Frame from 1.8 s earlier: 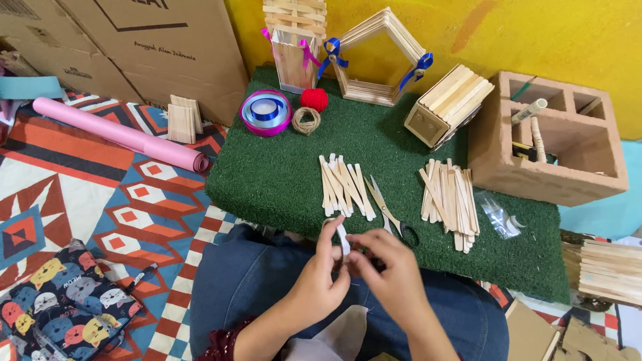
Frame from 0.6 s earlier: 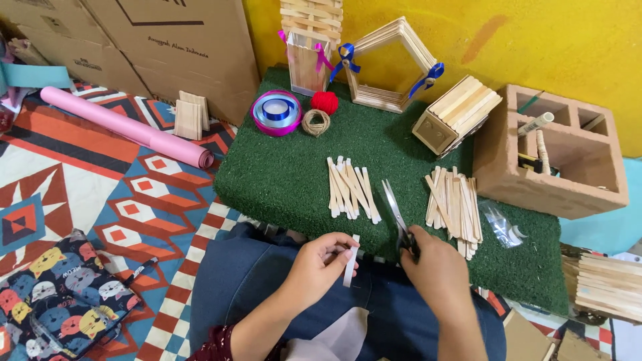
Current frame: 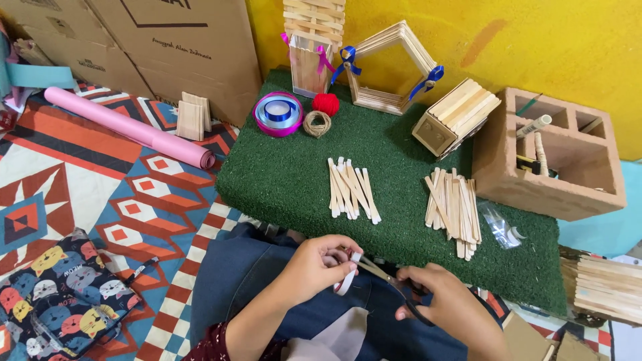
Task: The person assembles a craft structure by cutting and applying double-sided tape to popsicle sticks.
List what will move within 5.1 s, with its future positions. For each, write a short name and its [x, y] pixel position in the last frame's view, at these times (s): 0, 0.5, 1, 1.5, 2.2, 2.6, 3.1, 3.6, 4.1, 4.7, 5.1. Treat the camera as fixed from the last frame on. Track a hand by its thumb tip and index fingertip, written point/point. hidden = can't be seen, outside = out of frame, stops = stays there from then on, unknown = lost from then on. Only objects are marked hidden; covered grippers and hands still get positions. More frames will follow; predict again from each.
white double-sided tape roll: [348, 275] [353, 292] [355, 295] [353, 301] [337, 264] [335, 260] [338, 262] [368, 284] [380, 305] [351, 271] [333, 246]
black-handled scissors: [393, 282] [395, 288] [393, 291] [390, 295] [404, 214] stops
wooden popsicle stick: [436, 201] [436, 201] [436, 201] [436, 201] [436, 201] [436, 201] [436, 201] [436, 201] [436, 201] [436, 197] [359, 251]
left hand: [351, 271]/[359, 255] [359, 286]/[369, 272] [362, 289]/[371, 275] [357, 300]/[367, 285] [337, 264]/[343, 230] [336, 261]/[338, 224] [339, 261]/[341, 225] [366, 290]/[376, 252] [380, 310]/[378, 240] [365, 281]/[373, 245] [362, 261]/[369, 256]
right hand: [394, 320]/[398, 283] [400, 328]/[399, 289] [397, 333]/[396, 289] [392, 346]/[399, 298] [406, 239]/[416, 236] [355, 304]/[347, 296] [431, 280]/[429, 275] [397, 264]/[396, 253] [384, 254]/[387, 252] [444, 218]/[458, 206] [367, 280]/[380, 265]

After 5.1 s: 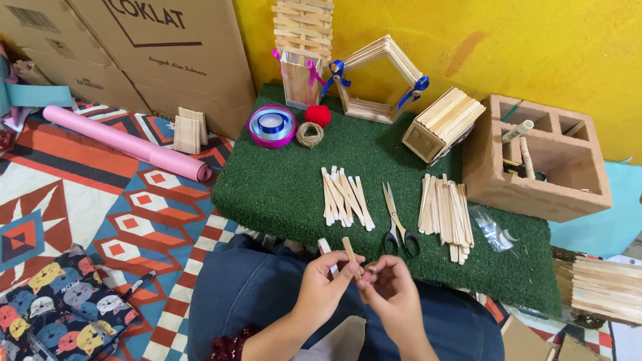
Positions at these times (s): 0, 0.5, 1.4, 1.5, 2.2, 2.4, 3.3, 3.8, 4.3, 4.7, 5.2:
white double-sided tape roll: [327, 253] [332, 267] [331, 266] [329, 264] [335, 266] [324, 259] [336, 264] [335, 260] [346, 265] [346, 265] [341, 271]
wooden popsicle stick: [352, 257] [357, 300] [357, 301] [357, 299] [357, 296] [353, 280] [411, 219] [414, 223] stops
left hand: [355, 267]/[362, 261] [361, 302]/[372, 280] [359, 305]/[371, 286] [359, 303]/[371, 284] [361, 295]/[371, 273] [356, 280]/[360, 256] [341, 282]/[346, 267] [346, 300]/[350, 251] [349, 289]/[358, 261] [346, 272]/[351, 265] [337, 277]/[345, 259]
right hand: [362, 286]/[374, 270] [384, 279]/[383, 273] [378, 281]/[380, 277] [376, 279]/[380, 276] [383, 267]/[381, 267] [357, 293]/[364, 271] [427, 241]/[432, 226] [351, 287]/[363, 266] [355, 287]/[361, 274] [400, 256]/[405, 243] [403, 260]/[402, 240]

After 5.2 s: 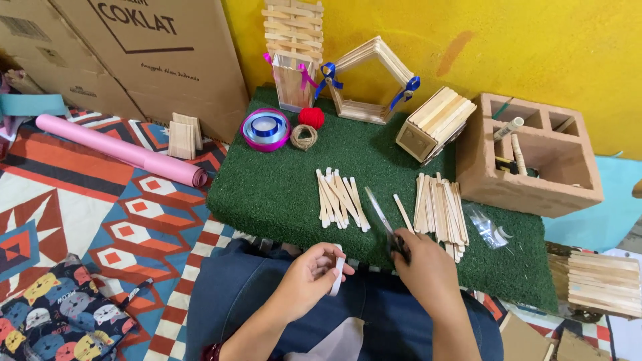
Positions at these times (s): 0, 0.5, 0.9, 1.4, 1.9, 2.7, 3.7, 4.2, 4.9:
white double-sided tape roll: [337, 271] [336, 278] [341, 289] [347, 293] [350, 296] [340, 283] [357, 289] [340, 272] [345, 256]
black-handled scissors: [387, 227] [386, 276] [384, 283] [386, 287] [386, 291] [408, 242] [376, 224] stops
wooden popsicle stick: [404, 216] [404, 216] [404, 216] [404, 216] [404, 216] [404, 216] [404, 216] [408, 219] [342, 262]
left hand: [334, 276]/[341, 258] [336, 272]/[344, 255] [344, 282]/[352, 264] [351, 289]/[358, 274] [352, 293]/[359, 277] [338, 289]/[350, 257] [354, 294]/[361, 248] [343, 276]/[346, 239] [360, 281]/[360, 248]
right hand: [399, 257]/[397, 238] [381, 322]/[392, 284] [391, 326]/[396, 294] [396, 332]/[397, 299] [396, 335]/[397, 303] [405, 272]/[424, 244] [365, 258]/[367, 253] [423, 248]/[426, 245] [375, 285]/[392, 259]

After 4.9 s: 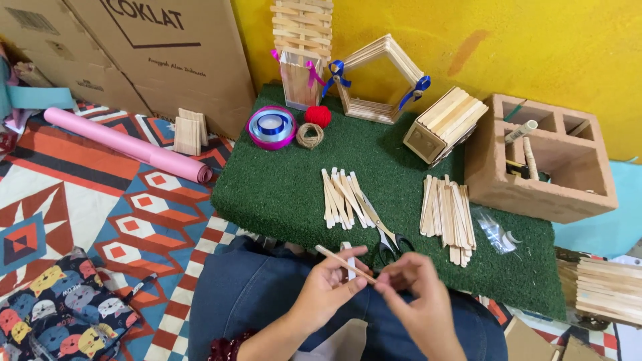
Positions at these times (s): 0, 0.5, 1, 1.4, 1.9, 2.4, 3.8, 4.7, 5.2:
white double-sided tape roll: [349, 259] [341, 250] [338, 251] [336, 251] [335, 257] [343, 262] [349, 278] [346, 277] [354, 297]
black-handled scissors: [381, 227] [381, 227] [381, 227] [381, 227] [381, 227] [381, 227] [384, 228] [390, 284] [393, 291]
wooden popsicle stick: [346, 265] [333, 260] [332, 273] [329, 282] [356, 233] [353, 207] hidden hidden hidden
left hand: [364, 284]/[365, 251] [353, 270]/[357, 261] [359, 276]/[362, 269] [356, 278]/[358, 275] [347, 269]/[339, 236] [347, 276]/[342, 242] [352, 281]/[356, 269] [345, 273]/[355, 254] [358, 291]/[368, 276]
right hand: [379, 289]/[398, 263] [372, 283]/[371, 280] [369, 280]/[369, 278] [368, 277]/[394, 268] [373, 254]/[372, 250] [364, 234]/[363, 225] [390, 258]/[397, 244] [384, 330]/[398, 291] [399, 341]/[404, 305]

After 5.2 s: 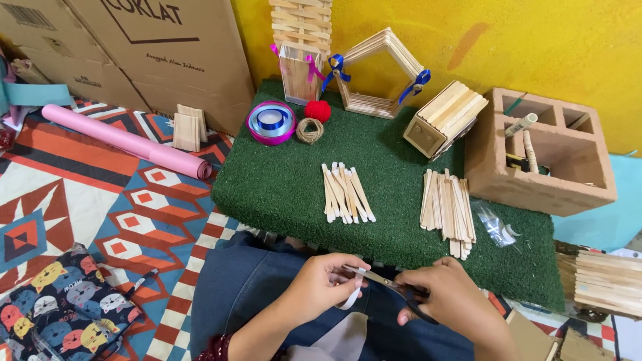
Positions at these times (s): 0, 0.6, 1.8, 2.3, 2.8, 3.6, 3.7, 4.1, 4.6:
white double-sided tape roll: [352, 291] [352, 298] [359, 280] [375, 303] [336, 268] [344, 264] [340, 261] [334, 249] [348, 271]
black-handled scissors: [391, 285] [392, 291] [389, 221] stops
wooden popsicle stick: hidden hidden hidden hidden [472, 207] [449, 225] [407, 250] [349, 271] [359, 290]
left hand: [356, 285]/[367, 270] [359, 293]/[369, 277] [360, 282]/[370, 245] [375, 308]/[376, 250] [337, 263]/[338, 227] [355, 268]/[361, 246] [355, 263]/[357, 239] [351, 263]/[351, 250] [363, 292]/[368, 277]
right hand: [398, 334]/[402, 298] [403, 338]/[407, 306] [376, 258]/[377, 245] [377, 258]/[380, 260] [472, 231]/[489, 220] [450, 247]/[476, 238] [413, 259]/[427, 257] [352, 308]/[368, 285] [383, 274]/[383, 273]

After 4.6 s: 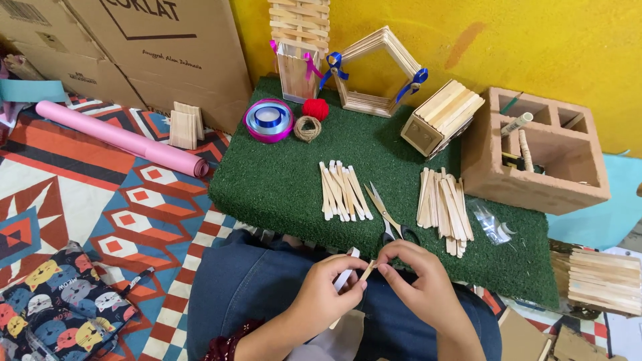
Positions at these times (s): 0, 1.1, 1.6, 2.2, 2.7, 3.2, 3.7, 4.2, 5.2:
white double-sided tape roll: [346, 268] [346, 263] [334, 254] [339, 249] [327, 239] [338, 260] [335, 260] [338, 274] [342, 295]
black-handled scissors: [387, 218] [387, 218] [387, 218] [387, 218] [387, 218] [387, 218] [383, 225] [377, 280] [379, 291]
wooden popsicle stick: [358, 287] [366, 277] [351, 271] [388, 195] stops
left hand: [362, 289]/[367, 273] [361, 290]/[370, 276] [352, 271]/[351, 251] [343, 265]/[343, 229] [340, 274]/[342, 229] [341, 269]/[346, 255] [339, 261]/[345, 255] [339, 269]/[349, 251] [347, 289]/[358, 275]
right hand: [381, 270]/[382, 269] [373, 272]/[382, 273] [347, 307]/[351, 287] [401, 211]/[408, 207] [344, 263]/[348, 247] [362, 251]/[379, 234] [398, 255]/[397, 232] [370, 327]/[380, 291] [387, 343]/[385, 301]

